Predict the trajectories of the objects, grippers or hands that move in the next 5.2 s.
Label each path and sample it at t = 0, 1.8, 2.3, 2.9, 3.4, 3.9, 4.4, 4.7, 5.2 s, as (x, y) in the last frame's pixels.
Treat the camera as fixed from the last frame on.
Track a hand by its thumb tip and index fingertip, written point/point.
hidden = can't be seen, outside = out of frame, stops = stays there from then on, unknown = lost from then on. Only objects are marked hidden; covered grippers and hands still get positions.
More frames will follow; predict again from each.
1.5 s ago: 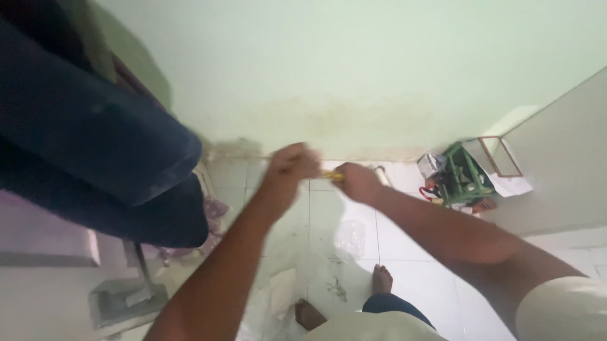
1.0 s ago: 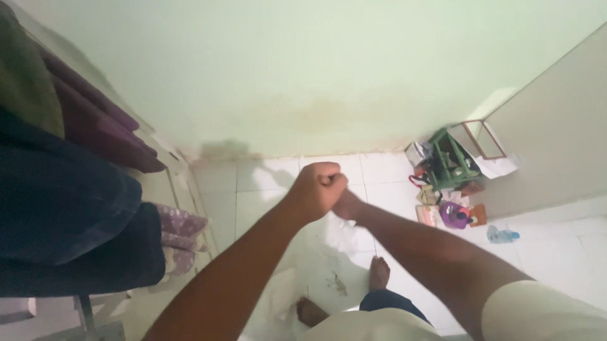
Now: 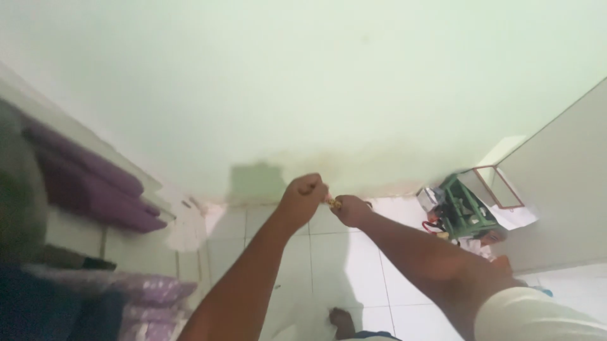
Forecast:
broom with yellow patterned handle: (337, 204) (129, 264) (197, 220) (238, 236) (135, 288) (156, 263) (132, 191) (165, 187) (182, 195)
left hand: (325, 188)/(320, 198) (86, 270)/(79, 278) (125, 195)/(131, 208) (210, 227)/(207, 238) (61, 295)/(66, 312) (119, 261)/(120, 273) (87, 167)/(94, 182) (140, 159)/(141, 175) (148, 164)/(147, 174)
right hand: (328, 209)/(336, 210) (140, 267)/(144, 266) (213, 224)/(220, 224) (243, 242)/(245, 245) (157, 290)/(164, 287) (169, 272)/(171, 270) (147, 208)/(144, 206) (156, 205)/(151, 200) (189, 210)/(183, 202)

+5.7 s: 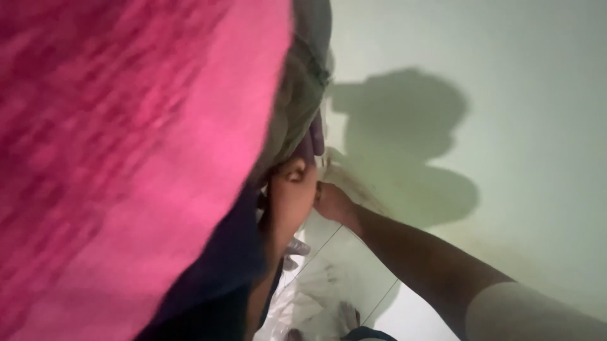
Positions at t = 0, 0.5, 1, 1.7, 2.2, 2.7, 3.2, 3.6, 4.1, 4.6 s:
broom with yellow patterned handle: (317, 193) (338, 216) (330, 211) (331, 270) (327, 259) (341, 295) (348, 299) (347, 282) (398, 266) outside
left hand: (314, 166)/(305, 182) (341, 169)/(334, 178) (340, 147)/(332, 155) (336, 218)/(327, 230) (331, 221)/(322, 231) (351, 254)/(342, 265) (360, 258)/(350, 269) (364, 274)/(355, 289) (403, 266)/(390, 282) outside
right hand: (306, 195)/(306, 189) (310, 206)/(303, 195) (309, 196)/(306, 186) (306, 250)/(303, 242) (299, 245)/(295, 238) (311, 280)/(314, 275) (316, 286)/(316, 278) (324, 278)/(319, 263) (379, 260)/(383, 260) outside

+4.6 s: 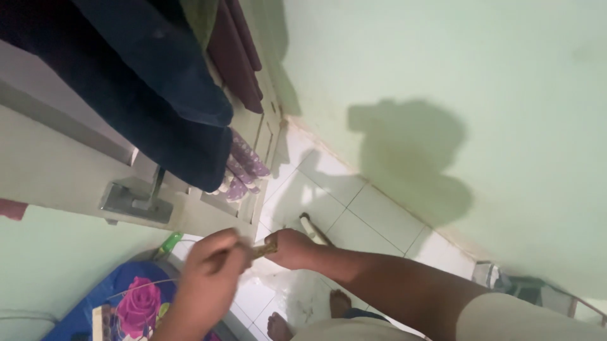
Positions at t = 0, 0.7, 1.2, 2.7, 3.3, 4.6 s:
broom with yellow patterned handle: (271, 247) (296, 228) (253, 282) (144, 284) (158, 245) outside
translucent white plastic bag: (280, 281) (280, 281) (280, 281) (145, 306) (133, 200) (159, 176)
left hand: (246, 249)/(246, 263) (287, 230)/(281, 244) (213, 304)/(215, 324) (93, 268)/(62, 285) (155, 291)/(141, 293) outside
right hand: (264, 251)/(270, 251) (281, 233)/(286, 233) (254, 287)/(259, 280) (162, 263)/(172, 270) (173, 251)/(178, 233) (227, 305)/(233, 304)

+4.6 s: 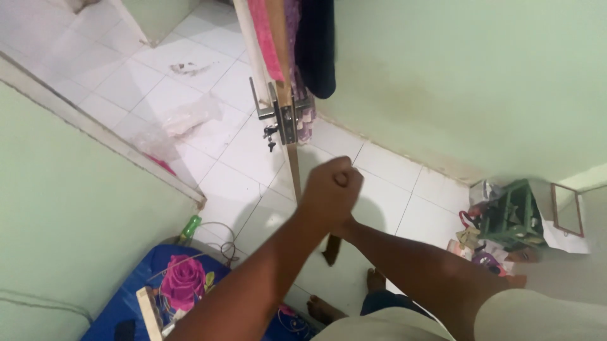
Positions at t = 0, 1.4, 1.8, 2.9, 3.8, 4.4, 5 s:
broom with yellow patterned handle: (335, 233) (464, 249) (536, 264) (462, 250) (413, 241) (455, 331) outside
left hand: (353, 173)/(343, 184) (532, 239)/(520, 247) outside (562, 234)/(549, 252) (477, 229)/(474, 243) (459, 259)/(470, 295) (448, 286)/(454, 308)
right hand: (313, 209)/(314, 213) (410, 241)/(408, 240) (464, 264)/(452, 258) (407, 240)/(404, 241) (412, 228)/(388, 240) outside/(417, 333) (403, 333)/(400, 330)

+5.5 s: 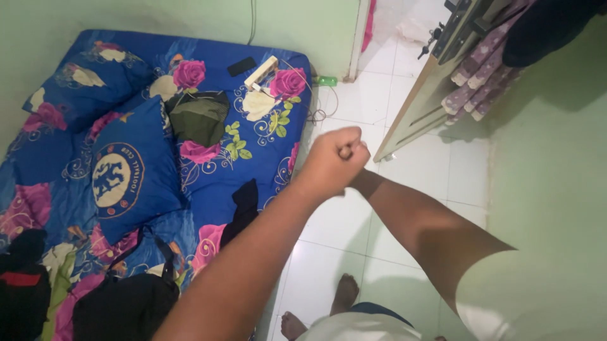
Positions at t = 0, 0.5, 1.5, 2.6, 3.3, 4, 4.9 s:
broom with yellow patterned handle: (342, 175) (341, 132) (338, 131) (289, 88) (361, 14) (393, 18) (376, 69)
small clear plastic wrapper: hidden (365, 111) (376, 84) (376, 84) hidden hidden hidden
left hand: (364, 148)/(347, 158) (379, 64)/(365, 75) (357, 127)/(346, 130) (302, 36)/(286, 35) outside (392, 3)/outside outside
right hand: (336, 148)/(326, 154) (328, 127)/(328, 123) (341, 135)/(338, 130) (290, 88)/(294, 79) (348, 24)/(357, 20) (389, 36)/(388, 39) (365, 97)/(370, 111)

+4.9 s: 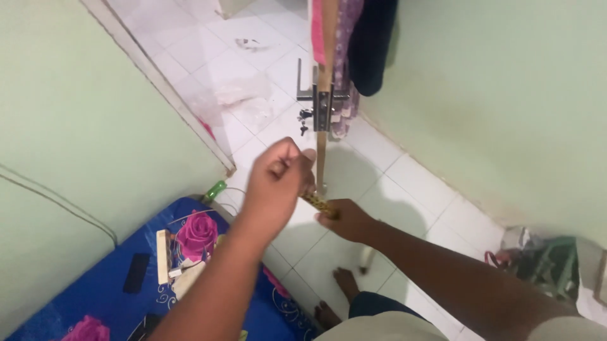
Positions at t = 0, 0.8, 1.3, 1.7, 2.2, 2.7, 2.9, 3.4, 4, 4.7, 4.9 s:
broom with yellow patterned handle: (326, 209) (320, 228) (301, 238) (298, 191) (290, 157) (305, 121) (318, 94) (336, 107) (268, 98) (348, 121) (323, 125)
white door with metal handle: (324, 90) (324, 90) (324, 90) (327, 64) (280, 37) outside stops
left hand: (313, 161)/(305, 177) (336, 227)/(324, 234) (308, 206)/(295, 219) (306, 127)/(296, 138) (284, 98)/(273, 112) (222, 3)/(231, 24) (264, 40)/(268, 51) (337, 94)/(333, 104) (255, 41)/(250, 55) (344, 103)/(338, 111) (321, 91)/(314, 99)
right hand: (318, 219)/(331, 222) (295, 222)/(298, 225) (338, 127)/(344, 120) (310, 105)/(326, 64) (270, 103)/(289, 60) (302, 153)/(298, 140) (319, 120)/(320, 113) (320, 140)/(319, 133) (266, 118)/(264, 111) (345, 139)/(345, 137) (312, 143)/(312, 143)

